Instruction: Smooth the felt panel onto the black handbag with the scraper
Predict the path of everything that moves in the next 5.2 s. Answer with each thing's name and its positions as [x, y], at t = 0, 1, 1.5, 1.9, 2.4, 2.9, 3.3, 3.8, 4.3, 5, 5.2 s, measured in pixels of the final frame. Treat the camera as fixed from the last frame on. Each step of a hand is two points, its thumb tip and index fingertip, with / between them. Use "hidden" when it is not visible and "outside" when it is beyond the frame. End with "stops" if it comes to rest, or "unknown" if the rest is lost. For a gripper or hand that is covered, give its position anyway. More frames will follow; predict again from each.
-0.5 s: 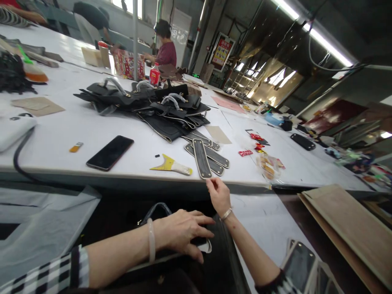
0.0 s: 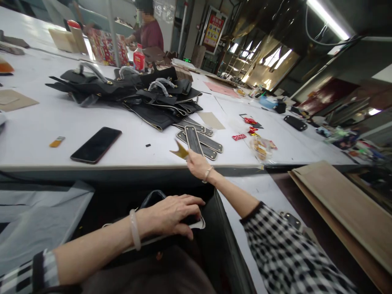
black handbag with felt panel: [153, 237] [156, 238] [157, 233] [157, 230] [145, 231] [150, 233] [153, 231] [153, 230] [156, 230] [150, 232] [149, 237]
yellow scraper: [183, 153] [208, 237] [206, 236] [205, 233] [196, 231] [206, 220] [204, 209] [202, 206] [202, 211] [197, 210] [185, 208]
left hand: [197, 242]/[201, 224] [188, 230]/[203, 220] [186, 223]/[201, 218] [185, 223]/[202, 207] [195, 197]/[198, 196] [193, 204]/[187, 216] [192, 204]/[190, 212] [191, 203]/[190, 181] [194, 202]/[197, 201] [125, 196]/[139, 192] [94, 232]/[116, 220]
right hand: [187, 161]/[185, 158] [206, 228]/[207, 237] [202, 224]/[202, 236] [200, 221]/[202, 234] [199, 215]/[191, 233] [205, 211]/[214, 223] [200, 196]/[210, 205] [195, 191]/[203, 195] [195, 196]/[202, 199] [190, 197]/[198, 202] [177, 198]/[187, 200]

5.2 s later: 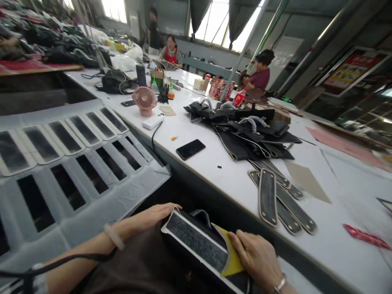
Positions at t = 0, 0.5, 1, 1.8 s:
black handbag with felt panel: [199, 245] [199, 246] [194, 238] hidden
yellow scraper: [233, 255] [191, 215] [182, 208] [179, 212]
left hand: [175, 205]/[183, 208] [172, 208]/[175, 196] [169, 208]/[168, 193] [177, 210]/[184, 217]
right hand: [231, 236]/[238, 249] [188, 200]/[197, 208] [172, 197]/[183, 198] [181, 207]/[190, 208]

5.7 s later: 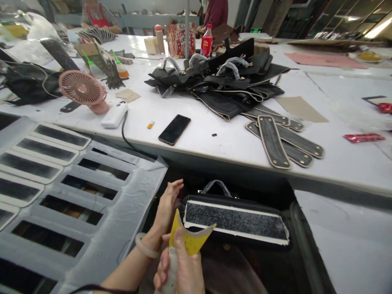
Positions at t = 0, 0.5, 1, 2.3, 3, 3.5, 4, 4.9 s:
black handbag with felt panel: [234, 221] [238, 221] [242, 221] [231, 231] [232, 229] [229, 220] [236, 231] [227, 227]
yellow scraper: [183, 243] [187, 246] [196, 240] hidden [237, 146] stops
left hand: [174, 182]/[184, 181] [195, 186]/[207, 197] [199, 186]/[205, 199] [183, 236]/[183, 201] [180, 230]/[181, 202] [182, 222]/[183, 199] [179, 220]/[184, 199] [187, 200]/[193, 197]
right hand: [183, 229]/[164, 238] [184, 231]/[164, 247] [191, 225]/[171, 248] unknown

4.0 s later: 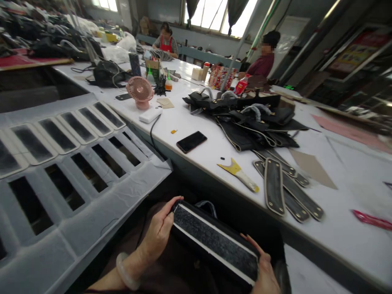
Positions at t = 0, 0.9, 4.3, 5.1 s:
black handbag with felt panel: [213, 241] [202, 235] [207, 218] [207, 218]
black base panel with metal studs: hidden hidden [209, 266] [214, 240]
left hand: [171, 210]/[180, 197] [182, 198]/[186, 199] [175, 224]/[174, 228] [184, 203]/[170, 212]
right hand: [263, 248]/[246, 237] [255, 240]/[241, 233] [268, 288]/[256, 293] [260, 259]/[263, 284]

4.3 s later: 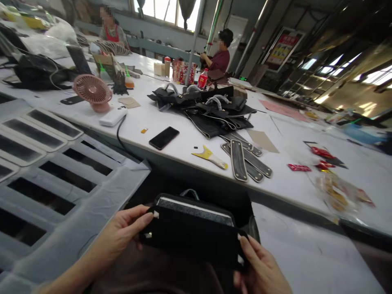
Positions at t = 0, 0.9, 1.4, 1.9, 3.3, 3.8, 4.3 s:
black base panel with metal studs: [193, 237] [197, 217] [196, 214] [191, 217] stops
left hand: [157, 214]/[158, 219] [165, 195]/[153, 208] [166, 194]/[152, 206] [160, 199]/[146, 211] [160, 202]/[145, 214] unknown
right hand: [236, 234]/[232, 243] [233, 218]/[239, 236] unknown

